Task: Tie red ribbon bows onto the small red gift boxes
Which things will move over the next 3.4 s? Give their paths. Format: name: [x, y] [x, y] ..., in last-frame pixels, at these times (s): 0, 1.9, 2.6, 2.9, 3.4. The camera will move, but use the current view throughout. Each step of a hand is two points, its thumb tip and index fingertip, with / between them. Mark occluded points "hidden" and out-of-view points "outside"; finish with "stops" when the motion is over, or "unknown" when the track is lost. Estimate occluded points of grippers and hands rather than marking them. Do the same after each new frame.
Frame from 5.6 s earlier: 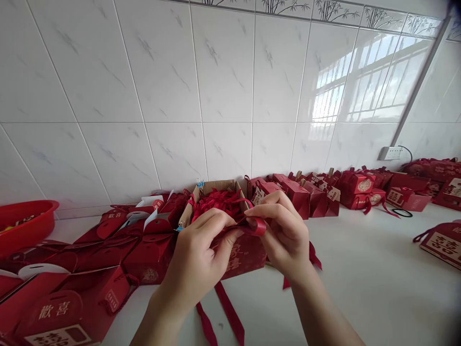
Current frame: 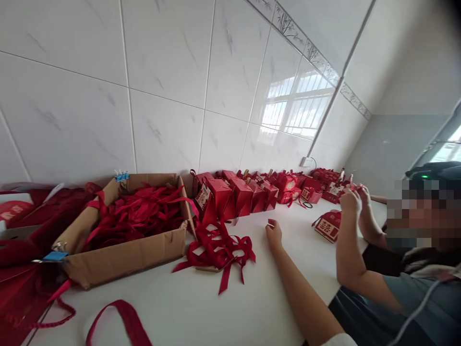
right hand: [266, 220]/[267, 219] [268, 232]/[268, 227] unknown

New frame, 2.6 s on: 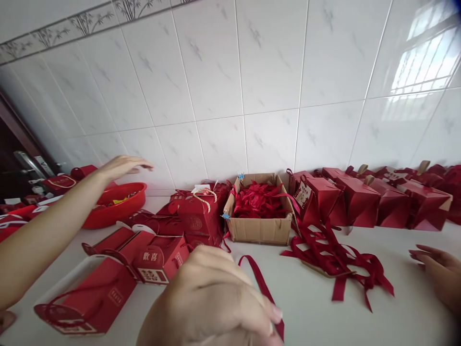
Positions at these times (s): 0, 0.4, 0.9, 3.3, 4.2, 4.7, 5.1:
small red gift box with rope handles: [198, 214] [198, 214] [198, 214] [224, 217] [274, 252] [284, 261] [284, 264]
red satin ribbon: [256, 274] [256, 274] [256, 274] [249, 279] outside [441, 312] [348, 315]

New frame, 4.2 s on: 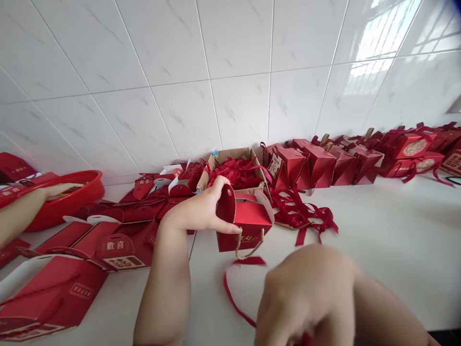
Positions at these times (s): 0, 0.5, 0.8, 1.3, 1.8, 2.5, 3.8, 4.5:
small red gift box with rope handles: [243, 219] [255, 226] [255, 229] stops
red satin ribbon: [232, 298] [362, 236] [303, 256] [307, 255] [304, 251] [294, 256] [266, 211] [273, 224]
left hand: [241, 230]/[230, 195] [249, 242]/[247, 206] [257, 232]/[249, 213] [261, 233]/[251, 218] [259, 215]/[256, 217] [256, 211]/[254, 215] [237, 178]/[239, 187] [242, 216]/[238, 212]
right hand: outside [349, 168]/[341, 178] [276, 206]/[278, 212] [269, 209]/[272, 215] [264, 209]/[274, 219] unknown

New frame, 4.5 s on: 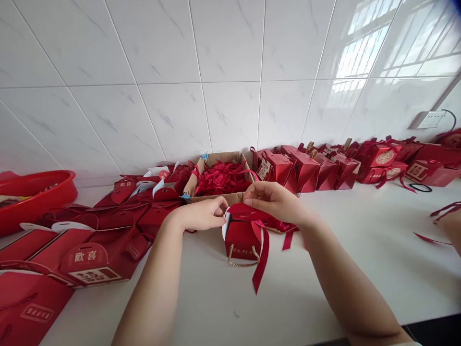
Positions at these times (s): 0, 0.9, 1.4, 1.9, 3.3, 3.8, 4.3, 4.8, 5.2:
small red gift box with rope handles: [243, 235] [244, 238] [244, 239] [243, 239] [241, 238] [231, 241] [233, 239] stops
red satin ribbon: [261, 229] [260, 228] [260, 230] [261, 234] [233, 216] [222, 219] [219, 215] [225, 217] [224, 217]
left hand: [231, 221]/[226, 217] [232, 219]/[230, 215] [231, 220]/[228, 216] [231, 215]/[225, 221] [199, 171]/[199, 177] [187, 162]/[188, 165] [180, 170]/[177, 176] [191, 209]/[183, 211] [176, 185]/[173, 191]
right hand: [247, 203]/[247, 205] [245, 207]/[244, 208] [240, 209]/[241, 210] [238, 213]/[238, 215] [266, 207]/[276, 205] [266, 201]/[266, 200] [282, 209]/[271, 211] [281, 215]/[270, 217] [277, 210]/[274, 212]

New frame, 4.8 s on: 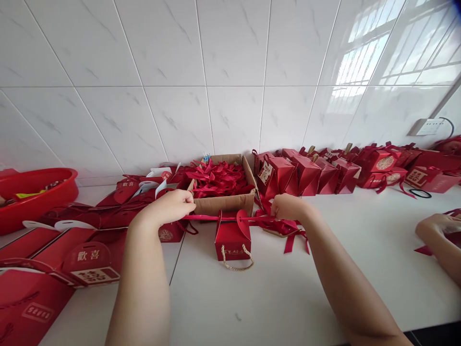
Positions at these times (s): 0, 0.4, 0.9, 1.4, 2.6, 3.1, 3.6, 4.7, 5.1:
small red gift box with rope handles: [233, 238] [233, 238] [233, 238] [233, 238] [245, 254] [255, 259] [255, 254] [255, 247] [255, 247]
red satin ribbon: [227, 219] [226, 218] [223, 216] [221, 213] [251, 188] [266, 183] [242, 214] [238, 206] [241, 203]
left hand: [193, 210]/[185, 212] [180, 186]/[176, 192] [156, 160]/[153, 163] [169, 157]/[166, 157] [247, 218]/[251, 155] [263, 206]/[260, 194] [243, 191]/[246, 193] [234, 176]/[237, 182] [242, 179]/[242, 191]
right hand: [282, 218]/[271, 220] [279, 213]/[275, 215] [279, 196]/[295, 203] [277, 177]/[282, 189] [254, 204]/[251, 191] [264, 192]/[266, 197] [280, 180]/[275, 180] [289, 173]/[286, 167] [277, 180]/[274, 173]

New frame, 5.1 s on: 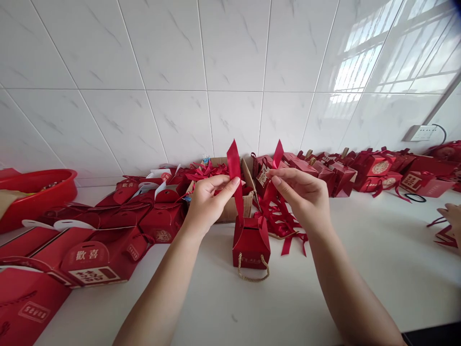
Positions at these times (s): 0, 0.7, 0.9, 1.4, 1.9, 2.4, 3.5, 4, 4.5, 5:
red satin ribbon: [239, 204] [240, 204] [241, 204] [241, 204] [242, 205] [260, 189] [257, 196] [252, 196] stops
left hand: [241, 180]/[241, 192] [243, 181]/[241, 195] [243, 181]/[242, 195] [244, 182]/[241, 196] [245, 182]/[242, 195] [259, 195]/[260, 204] [253, 193]/[250, 203] [244, 199]/[257, 199] [249, 200]/[255, 199] [248, 195]/[249, 190]
right hand: [275, 181]/[271, 175] [278, 178]/[284, 172] [282, 174]/[286, 174] [282, 175]/[287, 172] [284, 173]/[284, 173] [264, 187]/[254, 186] [260, 201]/[276, 215] [261, 198]/[272, 210] stops

